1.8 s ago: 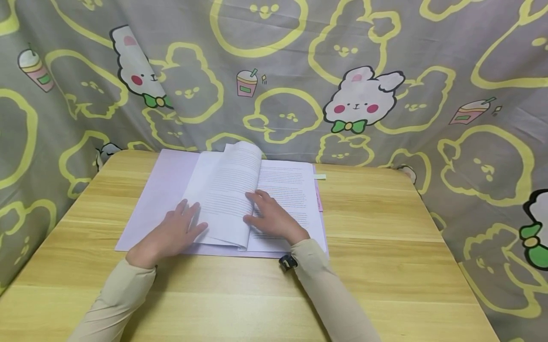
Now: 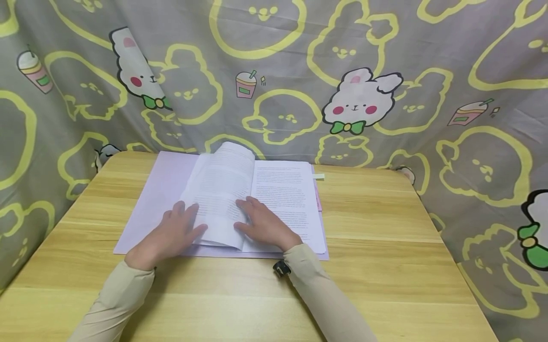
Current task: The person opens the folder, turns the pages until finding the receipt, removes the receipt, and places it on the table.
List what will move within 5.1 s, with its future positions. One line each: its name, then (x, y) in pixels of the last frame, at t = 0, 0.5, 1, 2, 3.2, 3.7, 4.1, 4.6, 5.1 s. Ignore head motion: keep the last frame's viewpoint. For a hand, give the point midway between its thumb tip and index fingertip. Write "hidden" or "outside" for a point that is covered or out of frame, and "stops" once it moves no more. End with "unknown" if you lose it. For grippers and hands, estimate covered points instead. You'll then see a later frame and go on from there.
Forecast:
left hand: (200, 217) (200, 212) (199, 217) (209, 225) (201, 236) (202, 241) (206, 237) (210, 228) (209, 231)
right hand: (235, 214) (230, 229) (231, 239) (264, 207) (313, 190) (316, 193) (321, 190) (324, 188) (328, 189)

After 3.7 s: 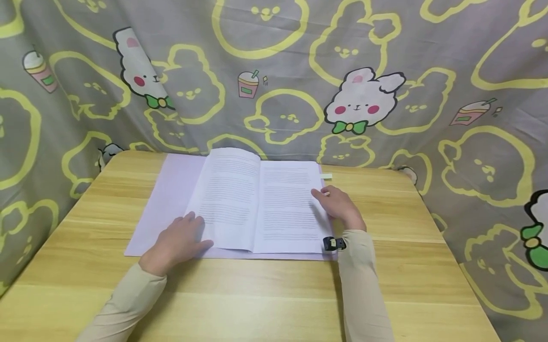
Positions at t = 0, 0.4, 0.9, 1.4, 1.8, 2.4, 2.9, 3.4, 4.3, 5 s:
white page with small print: (291, 205) (293, 207) (293, 206) (295, 206) (294, 206) (292, 203) (289, 202) (286, 200) (268, 197) (249, 201)
left hand: (204, 240) (208, 236) (212, 227) (211, 230) (210, 231) (210, 232) (210, 232) (210, 232) (210, 232) (203, 220)
right hand: (318, 193) (323, 190) (326, 188) (329, 189) (326, 187) (318, 182) (309, 179) (294, 178) (271, 181) (258, 190)

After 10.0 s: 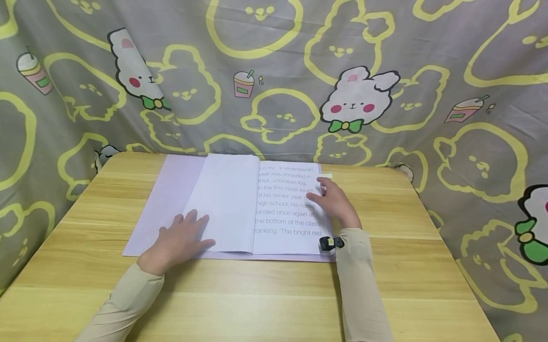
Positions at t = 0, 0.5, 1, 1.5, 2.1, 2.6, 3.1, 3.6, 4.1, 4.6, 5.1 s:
white page with large print: (289, 206) (289, 205) (289, 204) (289, 203) (289, 203) (289, 201) (284, 200) (272, 201) (263, 201) (254, 200) (248, 200)
right hand: (314, 187) (319, 185) (318, 190) (312, 195) (301, 194) (293, 191) (286, 190) (276, 193) (269, 196) (262, 202) (254, 208)

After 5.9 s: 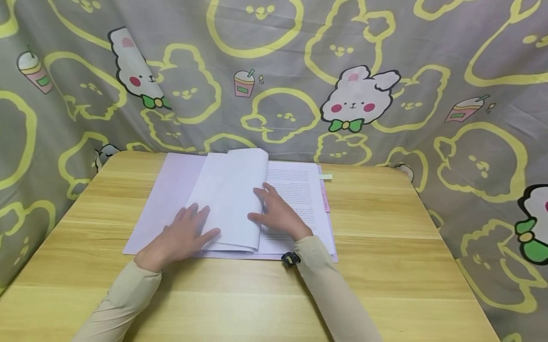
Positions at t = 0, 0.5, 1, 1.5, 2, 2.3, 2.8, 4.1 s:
white page with large print: (237, 199) (228, 202) stops
right hand: (252, 202) (243, 212) (256, 207) (299, 187) (310, 187) (311, 186) (307, 188) (316, 184)

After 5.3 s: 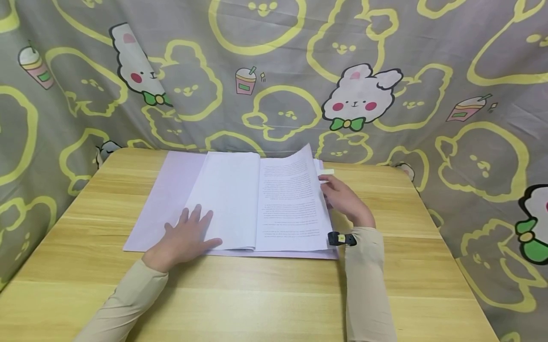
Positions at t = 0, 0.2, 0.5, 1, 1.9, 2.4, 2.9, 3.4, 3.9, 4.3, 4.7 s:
white page with small print: (292, 200) (291, 199) (289, 199) (289, 199) (285, 200) (287, 197) (282, 197) (274, 198) (266, 200) (256, 202) (242, 204)
right hand: (320, 181) (315, 183) (309, 185) (308, 186) (300, 180) (288, 181) (282, 184) (276, 188) (270, 190) (262, 193) (253, 198)

